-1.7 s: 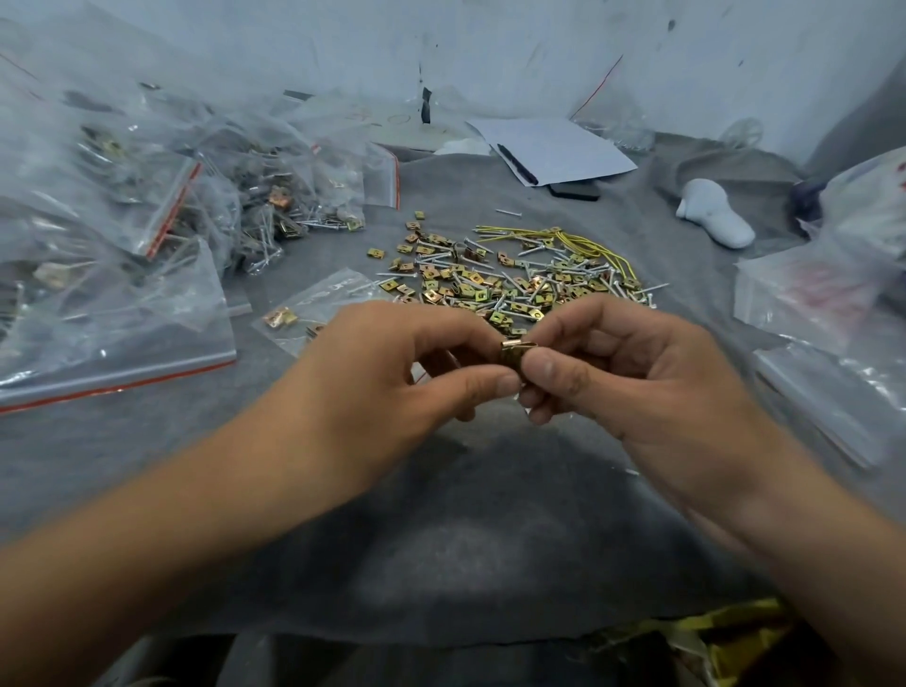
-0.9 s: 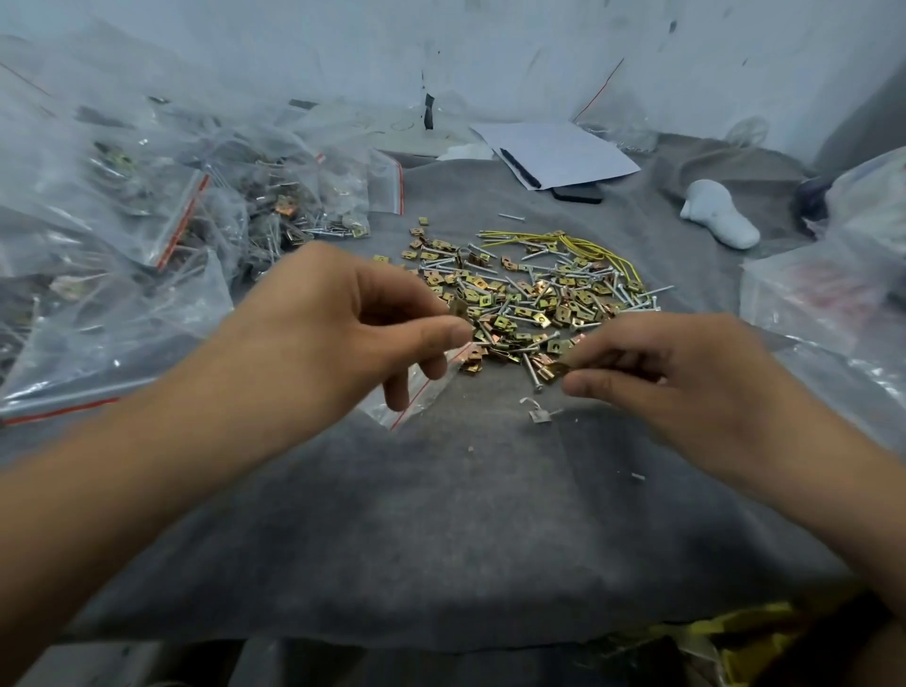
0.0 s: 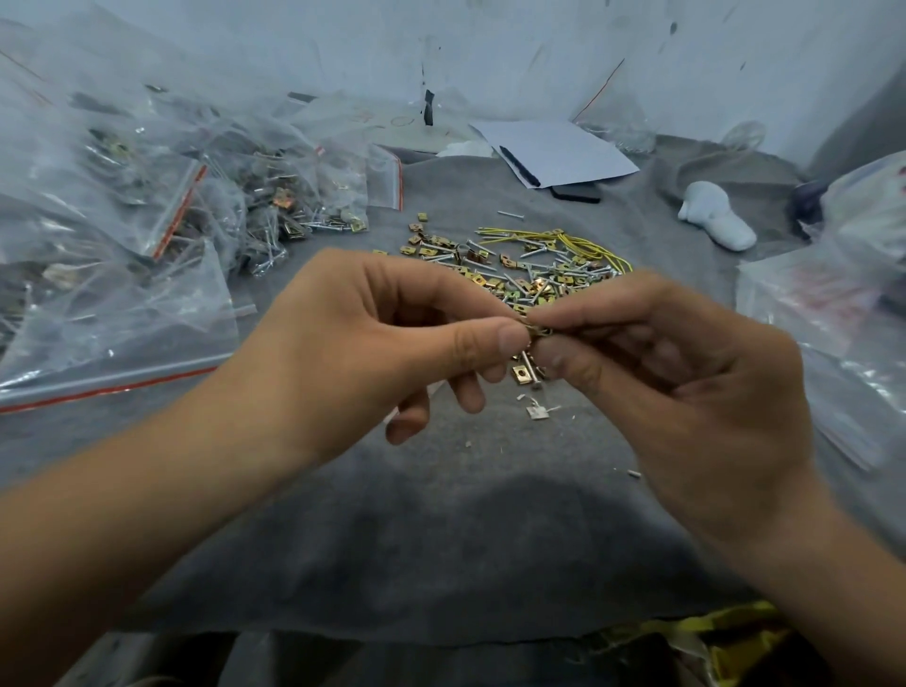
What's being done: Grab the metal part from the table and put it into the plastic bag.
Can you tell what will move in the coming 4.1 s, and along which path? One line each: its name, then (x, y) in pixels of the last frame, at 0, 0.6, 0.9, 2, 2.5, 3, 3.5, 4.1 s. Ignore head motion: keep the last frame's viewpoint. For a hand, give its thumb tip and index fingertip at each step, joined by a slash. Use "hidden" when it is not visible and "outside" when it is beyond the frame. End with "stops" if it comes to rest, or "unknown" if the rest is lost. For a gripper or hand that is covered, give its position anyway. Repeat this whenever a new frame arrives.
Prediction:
small clear zip bag: (328, 307) (328, 307) (328, 307) (328, 307) (328, 307) (328, 307) (433, 328) (414, 303)
square brass clip nut: (535, 330) (521, 331) (520, 341) (526, 322) (519, 346) (476, 448) stops
left hand: (511, 351)/(506, 346) (502, 347)/(501, 348) (501, 350)/(515, 340) (499, 342)/(515, 325) (497, 357)/(505, 352) (466, 334)/(463, 314) (423, 321)/(389, 338) (409, 291)/(408, 314)
right hand: (542, 350)/(545, 312) (549, 354)/(531, 318) (550, 369)/(529, 339) (546, 351)/(548, 320) (542, 366)/(531, 348) (599, 333)/(593, 310) (471, 362)/(490, 328) (423, 326)/(433, 309)

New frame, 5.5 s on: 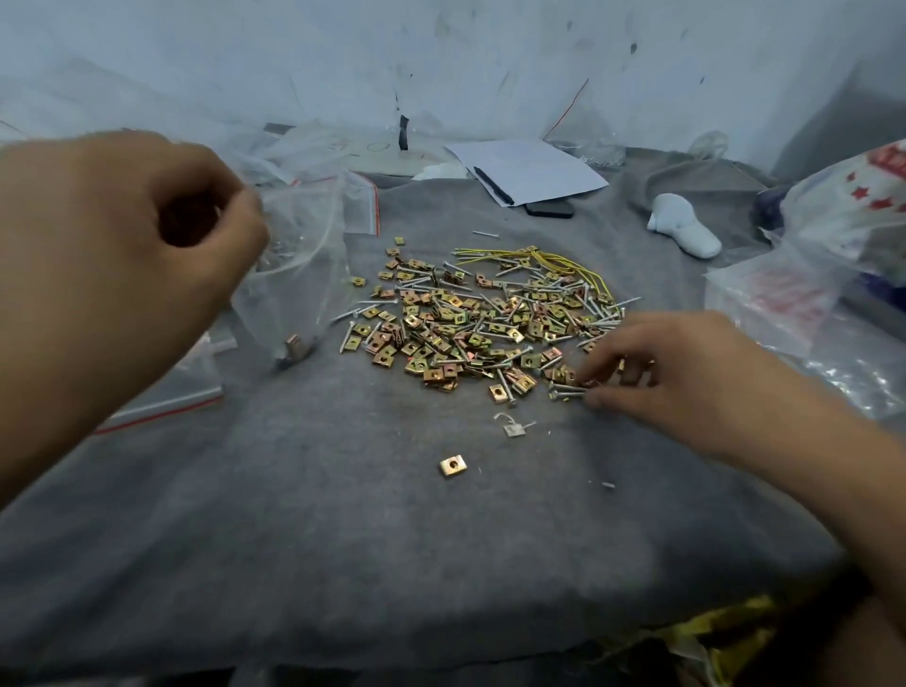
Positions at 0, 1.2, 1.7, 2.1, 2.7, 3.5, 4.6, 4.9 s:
small clear zip bag: (293, 269) (410, 343) (415, 342) (419, 342) (418, 338) (422, 332) (409, 340) (401, 339)
silver screw: hidden hidden (524, 361) (493, 359) (459, 370) hidden hidden hidden
silver screw: hidden hidden hidden hidden hidden (584, 338) (456, 362) hidden
left hand: (227, 181)/(217, 183) (403, 343)/(419, 363) (412, 348)/(435, 372) (418, 341)/(443, 345) (441, 351)/(455, 340) (409, 317)/(413, 338) (434, 357)/(441, 365) (437, 361)/(445, 375)
right hand: (584, 401)/(577, 383) (589, 386)/(586, 385) (534, 372)/(538, 370) (516, 379)/(517, 362) (475, 387)/(479, 380) (586, 335)/(604, 345) (472, 371)/(479, 362) (445, 379)/(464, 356)

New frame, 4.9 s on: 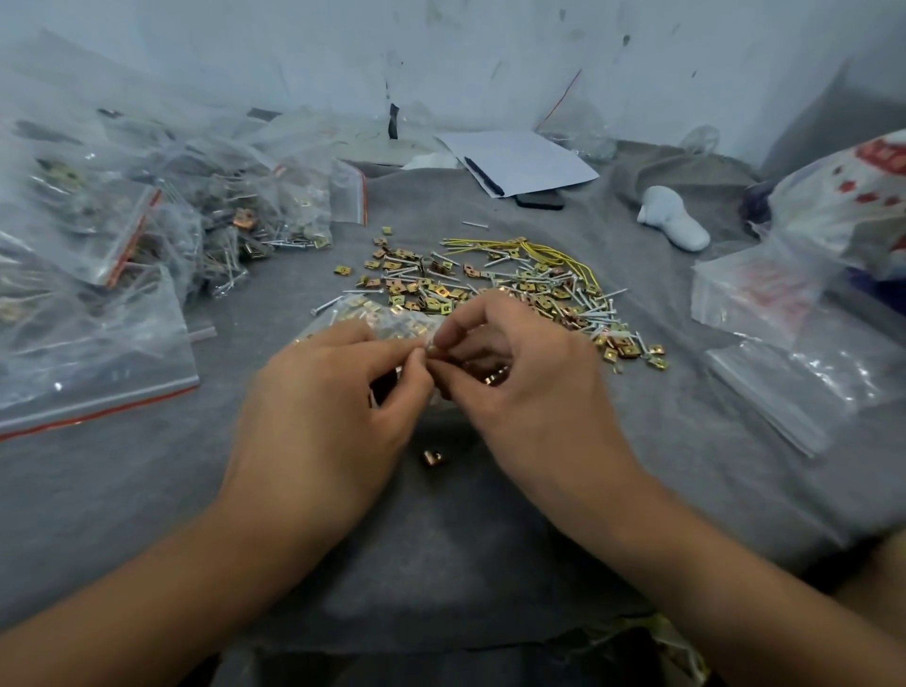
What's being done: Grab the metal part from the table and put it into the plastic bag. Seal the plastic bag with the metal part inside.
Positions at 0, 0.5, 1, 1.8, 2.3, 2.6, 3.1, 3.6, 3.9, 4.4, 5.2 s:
small clear zip bag: (382, 326) (403, 334) (399, 335) (397, 328) (372, 317) (409, 311) (392, 343) (378, 347) (370, 345) (391, 325) (380, 328)
left hand: (419, 348)/(429, 363) (400, 341)/(412, 354) (408, 342)/(413, 367) (395, 328)/(414, 335) (429, 351)/(445, 342) (395, 279)/(415, 307) (334, 392)/(354, 291) (307, 405)/(286, 384) (323, 319)/(337, 275) (360, 402)/(408, 371) (366, 370)/(374, 364)
right hand: (428, 367)/(447, 343) (637, 354)/(662, 363) (625, 350)/(631, 352) (515, 334)/(522, 316) (436, 362)/(455, 344) (401, 366)/(402, 336) (451, 363)/(489, 377) (466, 327)/(479, 296) (644, 331)/(618, 330) (628, 336)/(614, 325) (650, 319)/(660, 313)

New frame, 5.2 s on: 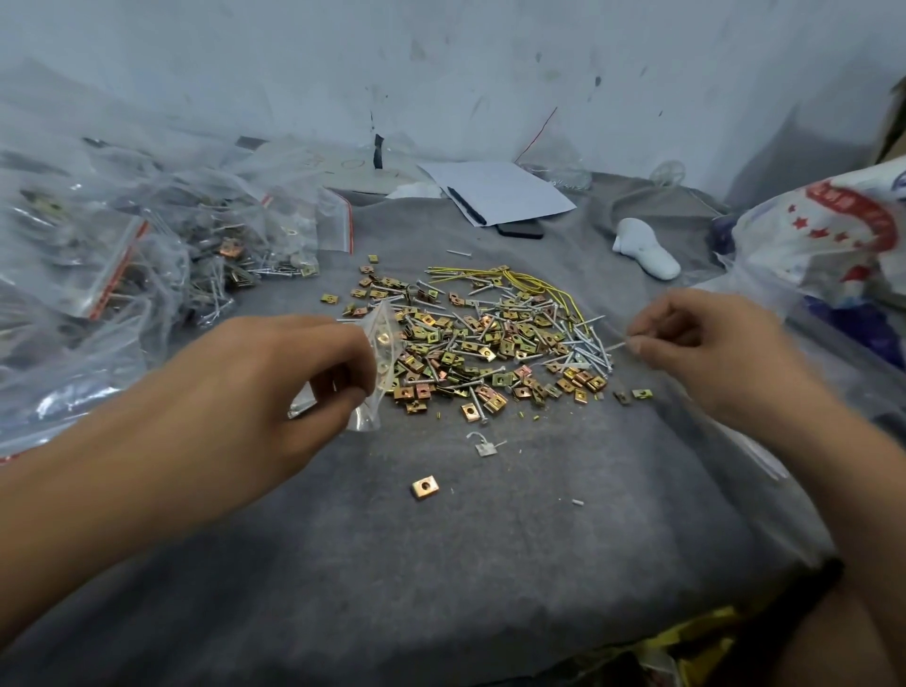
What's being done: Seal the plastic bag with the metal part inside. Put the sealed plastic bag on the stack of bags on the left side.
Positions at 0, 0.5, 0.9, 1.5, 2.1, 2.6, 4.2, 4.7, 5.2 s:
small clear zip bag: (371, 361) (395, 367) (404, 376) (402, 376) (404, 375) (402, 371) hidden hidden (310, 311)
silver screw: (616, 346) (438, 385) hidden hidden hidden hidden hidden hidden hidden
silver screw: hidden hidden hidden hidden (596, 357) (461, 355) hidden hidden hidden
pile of brass clips and screws: (474, 351) (474, 351) (474, 351) (474, 351) (474, 351) (474, 351) (447, 336) (416, 331) (420, 333)
left hand: (357, 403)/(365, 398) (388, 440)/(398, 441) (402, 463)/(411, 464) (383, 422)/(397, 418) (396, 425)/(407, 424) (406, 437)/(409, 438) unknown
right hand: (628, 347)/(637, 342) (472, 402)/(468, 383) (431, 425)/(431, 398) (475, 348)/(473, 342) (605, 371)/(621, 373) (481, 377)/(488, 363) (421, 392)/(415, 345) (457, 377)/(433, 356) (449, 395)/(417, 356)

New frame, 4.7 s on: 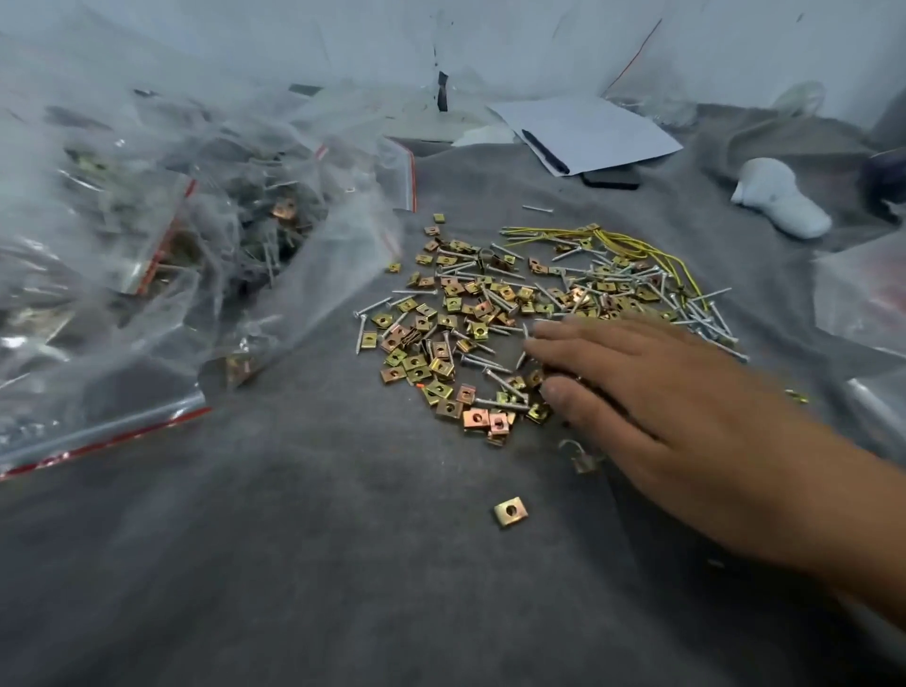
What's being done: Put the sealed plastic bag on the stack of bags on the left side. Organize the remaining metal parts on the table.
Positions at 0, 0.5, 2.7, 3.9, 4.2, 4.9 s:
pile of brass clips and screws: (510, 319) (524, 319) (535, 324) (521, 325) (515, 323) (534, 310)
right hand: (557, 376)/(517, 341) (544, 398)/(498, 340) (675, 347)/(589, 310) (575, 316)/(554, 286) (553, 345)/(547, 289) (508, 386)/(494, 339)

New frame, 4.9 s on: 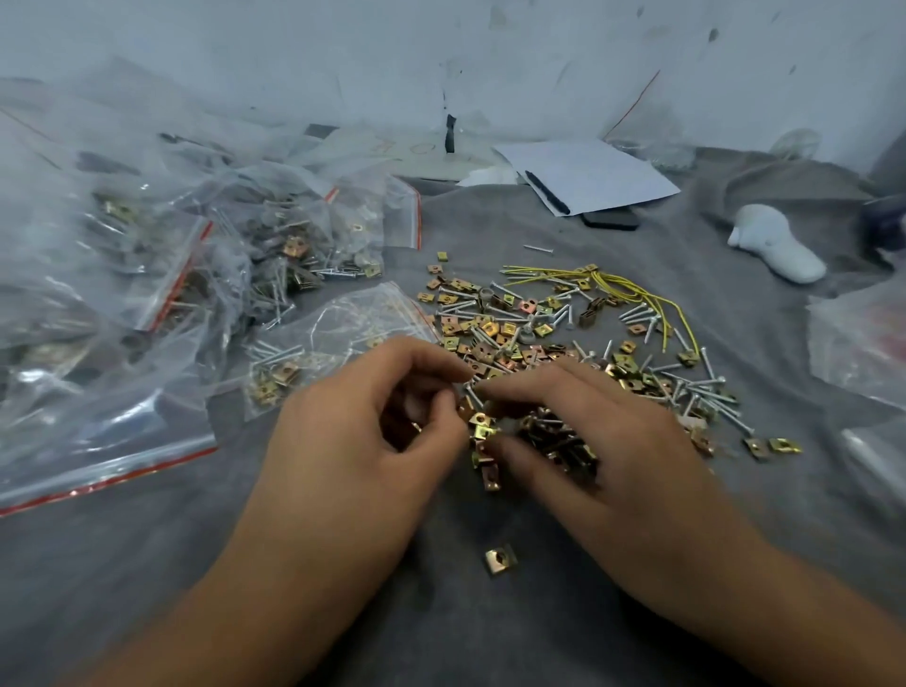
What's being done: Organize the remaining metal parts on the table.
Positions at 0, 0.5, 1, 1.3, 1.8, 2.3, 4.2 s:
small brass clip: (462, 399) (490, 441) hidden hidden hidden hidden hidden
left hand: (455, 408)/(475, 376) (475, 419)/(497, 412) unknown
right hand: (499, 433)/(488, 385) (498, 460)/(497, 421) unknown

